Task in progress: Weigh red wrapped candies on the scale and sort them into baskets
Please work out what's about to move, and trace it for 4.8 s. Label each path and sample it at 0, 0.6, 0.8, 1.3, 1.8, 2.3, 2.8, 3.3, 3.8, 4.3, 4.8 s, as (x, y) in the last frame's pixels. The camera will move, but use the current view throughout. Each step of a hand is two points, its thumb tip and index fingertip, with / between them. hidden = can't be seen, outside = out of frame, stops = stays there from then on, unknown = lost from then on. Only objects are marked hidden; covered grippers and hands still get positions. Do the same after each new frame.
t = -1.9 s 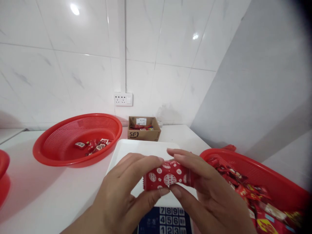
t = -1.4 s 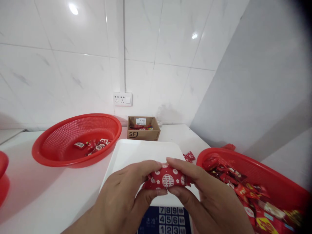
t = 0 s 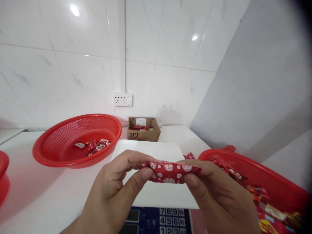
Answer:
red candy with white round patterns: (170, 172) (168, 174) (167, 171) (164, 168) (163, 177) (165, 181) (165, 183) (162, 177) (163, 182) (160, 180) (159, 182)
left hand: (150, 167)/(152, 162) (151, 166)/(148, 168) (150, 165)/(146, 165) (149, 166)/(146, 150) (153, 171)/(153, 157) (159, 177)/(161, 166) (157, 176)/(156, 161) (150, 168)/(145, 155) (153, 173)/(150, 155) (151, 170)/(148, 154) (152, 170)/(148, 152)
right hand: (183, 169)/(176, 170) (188, 166)/(185, 180) (183, 170)/(179, 175) (179, 165)/(176, 171) (156, 191)/(158, 161) (158, 185)/(156, 164) (157, 187)/(154, 166) (159, 185)/(161, 168) (159, 183)/(156, 173) (156, 183)/(157, 169) (156, 187)/(155, 176)

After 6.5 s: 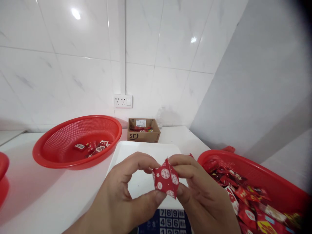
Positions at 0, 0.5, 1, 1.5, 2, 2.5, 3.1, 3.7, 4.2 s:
red candy with white round patterns: (166, 179) (162, 177) (163, 181) (158, 177) (164, 174) (164, 174) (163, 172) (163, 171) (159, 164)
left hand: (160, 187)/(160, 175) (159, 182)/(157, 176) (164, 182)/(156, 181) (153, 164)/(147, 161) (164, 184)/(165, 165) (159, 181)/(165, 168) (158, 176)/(157, 178) (160, 176)/(157, 180) (157, 173)/(156, 157)
right hand: (169, 181)/(162, 176) (163, 182)/(161, 170) (164, 184)/(164, 184) (166, 181)/(157, 174) (167, 180)/(162, 167) (168, 183)/(166, 173) (166, 178)/(165, 178) (165, 178)/(165, 183) (163, 169)/(155, 167)

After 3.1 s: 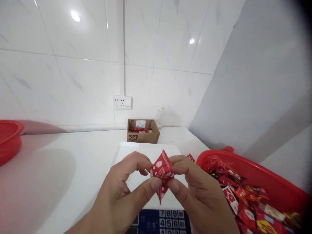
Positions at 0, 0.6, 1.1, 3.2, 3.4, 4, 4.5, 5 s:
red candy with white round patterns: (162, 172) (162, 172) (158, 165) (138, 148) stops
flat red candy with gold emblem: hidden hidden hidden hidden hidden (214, 203) (167, 204) (140, 164)
left hand: (157, 176)/(156, 179) (159, 177)/(156, 180) (156, 173)/(155, 158) (141, 159)/(141, 145) (145, 165)/(146, 150) (175, 199)/(177, 184) (167, 193)/(162, 197) (139, 160)/(141, 154)
right hand: (165, 178)/(164, 178) (164, 178)/(164, 183) (162, 170)/(154, 168) unknown

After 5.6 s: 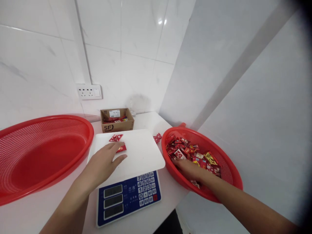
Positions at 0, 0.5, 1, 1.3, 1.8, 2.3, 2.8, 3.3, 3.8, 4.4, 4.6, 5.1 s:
shiny red and gold candy: hidden hidden hidden (172, 145) (137, 163) (131, 166) (122, 169) (127, 175) (128, 182) (135, 165) (136, 154) (137, 140)
dark red candy with white lettering: hidden hidden hidden (184, 153) (151, 177) (150, 176) (145, 183) (144, 197) (144, 201) (146, 181) (143, 167) (142, 163)
left hand: (124, 152)/(125, 144) (127, 154)/(128, 146) (128, 156)/(129, 147) (137, 160)/(138, 150) (136, 169)/(142, 157) (132, 187)/(140, 161) (126, 186)/(132, 160) (128, 198)/(133, 161) (128, 207)/(130, 174) (122, 156)/(125, 146) (114, 147)/(112, 136) (137, 161)/(137, 168)

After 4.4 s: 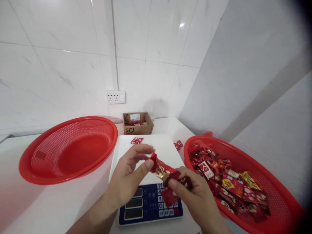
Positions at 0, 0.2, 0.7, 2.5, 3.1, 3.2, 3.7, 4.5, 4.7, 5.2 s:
shiny red and gold candy: (162, 170) (159, 159) (159, 144) stops
dark red candy with white lettering: (175, 190) (167, 174) (168, 170) (148, 154) (151, 154) (151, 154) (151, 154) hidden hidden hidden
crimson candy with cream heart label: hidden hidden hidden hidden hidden hidden (221, 182) (161, 160) (163, 161) (164, 162)
left hand: (151, 159)/(152, 150) (142, 149)/(139, 139) (163, 167)/(162, 174) (145, 156)/(146, 149) (151, 161)/(152, 154) (151, 161)/(152, 155) (154, 164)/(156, 156) (151, 157)/(161, 168) (152, 156)/(162, 168) (154, 159)/(163, 169)
right hand: (166, 176)/(173, 187) (162, 164)/(165, 168) (166, 172)/(163, 156) unknown

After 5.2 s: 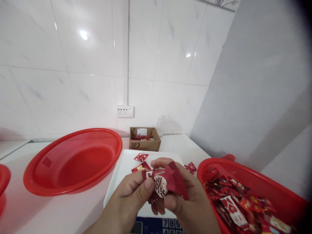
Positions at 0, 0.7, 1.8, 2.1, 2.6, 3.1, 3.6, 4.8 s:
crimson candy with cream heart label: (166, 182) (169, 187) (164, 181) (158, 177) (149, 187) (149, 184) (149, 179) (166, 190)
left hand: (155, 176)/(166, 193) (157, 178)/(172, 180) (151, 177)/(158, 195) (153, 179)/(155, 178) (158, 195)/(153, 173) (159, 203)/(153, 171) (153, 188)/(154, 167) (156, 201)/(165, 179)
right hand: (168, 206)/(154, 169) (158, 218)/(149, 176) (175, 196)/(164, 160) (169, 173)/(166, 167) (159, 180)/(154, 162) (154, 196)/(152, 175) (155, 200)/(156, 162) (159, 204)/(158, 177)

